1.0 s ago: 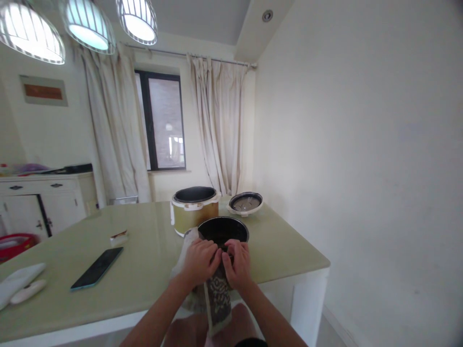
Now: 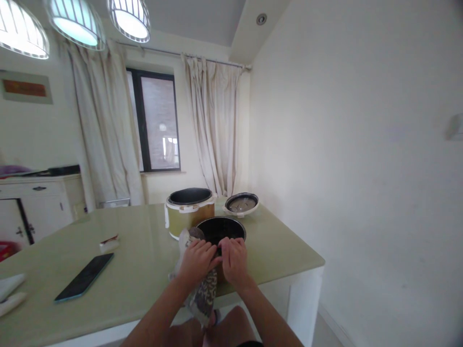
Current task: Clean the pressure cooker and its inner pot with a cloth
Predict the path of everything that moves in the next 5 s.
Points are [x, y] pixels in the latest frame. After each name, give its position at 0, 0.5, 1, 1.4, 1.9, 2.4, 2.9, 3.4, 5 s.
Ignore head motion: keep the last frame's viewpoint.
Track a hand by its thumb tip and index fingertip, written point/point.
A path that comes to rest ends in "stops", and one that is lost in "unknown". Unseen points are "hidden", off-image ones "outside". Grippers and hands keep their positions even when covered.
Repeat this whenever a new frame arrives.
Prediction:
gray patterned cloth: [203, 288] [205, 277] [205, 280] [201, 278] [198, 277] [202, 278] [205, 281] [204, 282] [196, 252]
left hand: [221, 253]/[214, 253] [215, 242]/[214, 251] [212, 246]/[213, 254] [210, 241]/[211, 250] [207, 239]/[208, 250] [208, 239]/[209, 249] [211, 240]/[212, 250] [211, 241]/[212, 251] [191, 246]/[190, 234]
right hand: [226, 240]/[221, 247] [230, 237]/[228, 245] [224, 250]/[227, 254] [229, 238]/[233, 244] [222, 238]/[227, 239] [221, 237]/[225, 242] [219, 239]/[224, 246] [222, 237]/[227, 247] [216, 253]/[226, 258]

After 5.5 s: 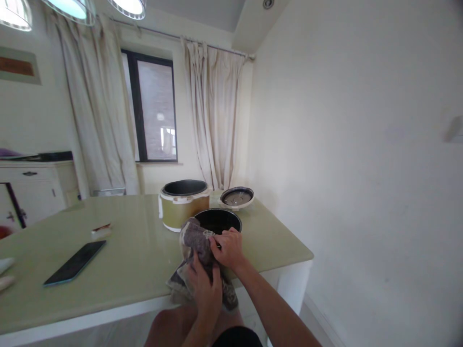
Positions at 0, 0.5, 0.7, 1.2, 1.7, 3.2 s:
gray patterned cloth: [200, 255] [185, 237] [189, 242] [181, 245] hidden [190, 253]
copper-colored inner pot with black lining: [218, 239] [213, 248] [215, 246] [211, 241] [212, 244] [220, 241]
left hand: [210, 263]/[193, 249] [184, 219]/[190, 221] [193, 230]/[197, 226] [188, 230]/[188, 223] unknown
right hand: [210, 238]/[216, 247] [219, 248]/[231, 255] [217, 248]/[229, 254] [223, 237]/[232, 243] [187, 257]/[203, 254] [193, 254]/[208, 252]

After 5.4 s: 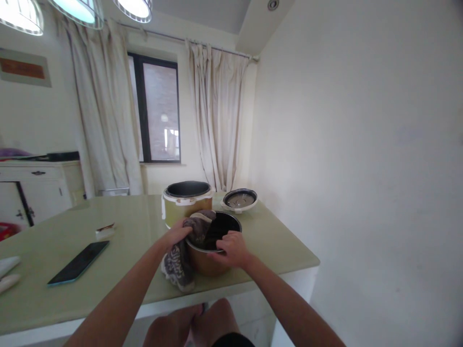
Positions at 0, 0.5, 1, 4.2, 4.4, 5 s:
gray patterned cloth: hidden [191, 256] hidden [188, 263] [191, 268] [184, 280]
copper-colored inner pot with black lining: [214, 243] [219, 242] [214, 245] [217, 245] [216, 246] [211, 252]
right hand: [206, 256]/[219, 252] [202, 255]/[213, 255] [203, 256]/[215, 258] [199, 258]/[212, 258] [199, 260]/[213, 259] [196, 264]/[213, 261]

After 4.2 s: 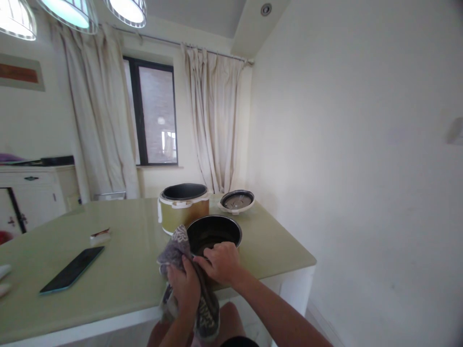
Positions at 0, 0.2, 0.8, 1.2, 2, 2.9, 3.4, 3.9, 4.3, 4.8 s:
gray patterned cloth: [185, 265] [189, 270] [181, 283] [194, 285] [203, 298] [205, 297] [199, 278] [210, 289] [233, 284] [238, 258]
left hand: [185, 257]/[183, 255] [183, 253]/[187, 252] [174, 249]/[178, 247] [186, 253]/[185, 250] [196, 258]/[201, 260] [196, 265]/[203, 268] [182, 243]/[187, 246] [198, 267]/[204, 268] [239, 271]/[243, 273] [232, 243]/[228, 250]
right hand: [196, 260]/[209, 259] [196, 262]/[211, 260] [193, 266]/[210, 262] [188, 253]/[200, 242] [176, 253]/[197, 250] [175, 255]/[198, 251] [226, 236]/[235, 247] [202, 246]/[204, 241] [235, 301]/[244, 260] [238, 247]/[242, 239]

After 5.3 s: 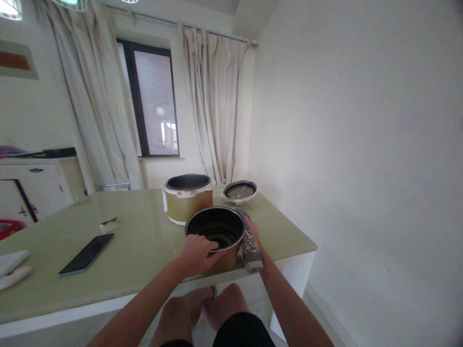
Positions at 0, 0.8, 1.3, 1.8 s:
gray patterned cloth: [248, 241] [225, 217] [215, 218] [229, 221]
copper-colored inner pot with black lining: [216, 239] [218, 243] [218, 247] [218, 249]
left hand: [223, 251]/[213, 256] [224, 257]/[212, 262] [217, 262]/[207, 262] [223, 265]/[208, 268]
right hand: [245, 214]/[240, 215] [227, 216]/[218, 208] [219, 217]/[213, 210] [228, 218]/[224, 213]

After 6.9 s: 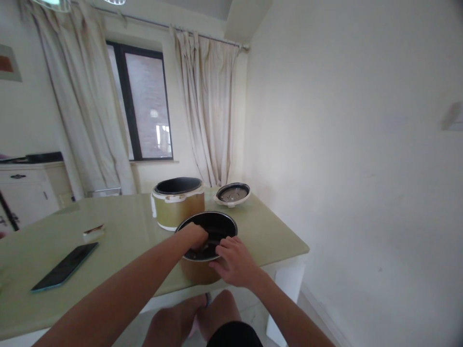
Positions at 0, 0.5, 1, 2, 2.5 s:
gray patterned cloth: [210, 247] [204, 244] [202, 235] [185, 241] [186, 249]
copper-colored inner pot with black lining: [207, 248] [204, 243] [205, 239] [217, 235] [213, 236]
left hand: [208, 246]/[203, 241] [208, 248]/[200, 247] [204, 234]/[211, 224] [183, 237]/[181, 228] [179, 235]/[178, 229]
right hand: [207, 267]/[218, 259] [207, 260]/[220, 251] [208, 256]/[216, 224] [209, 245]/[207, 237] [198, 245]/[209, 245]

